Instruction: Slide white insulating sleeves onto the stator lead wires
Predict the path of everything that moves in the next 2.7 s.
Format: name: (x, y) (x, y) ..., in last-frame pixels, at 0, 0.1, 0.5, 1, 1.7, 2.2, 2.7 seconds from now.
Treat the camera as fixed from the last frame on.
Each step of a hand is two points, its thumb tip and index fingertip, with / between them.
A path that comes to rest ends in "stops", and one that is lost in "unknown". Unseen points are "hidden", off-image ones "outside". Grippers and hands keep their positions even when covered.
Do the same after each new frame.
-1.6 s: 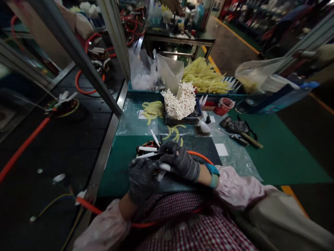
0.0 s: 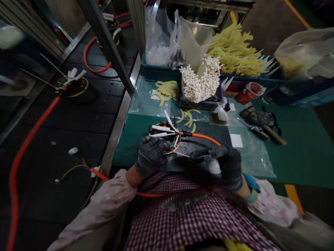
thin white binding tie: (182, 155) (181, 158) (171, 155) (171, 153) (173, 148) (175, 145) (174, 151)
right hand: (202, 154)/(203, 159) (193, 162)/(194, 173) (171, 139)/(171, 141) (170, 137)/(168, 142) (169, 141)/(167, 142) (171, 138)/(168, 141) (174, 147)/(169, 148)

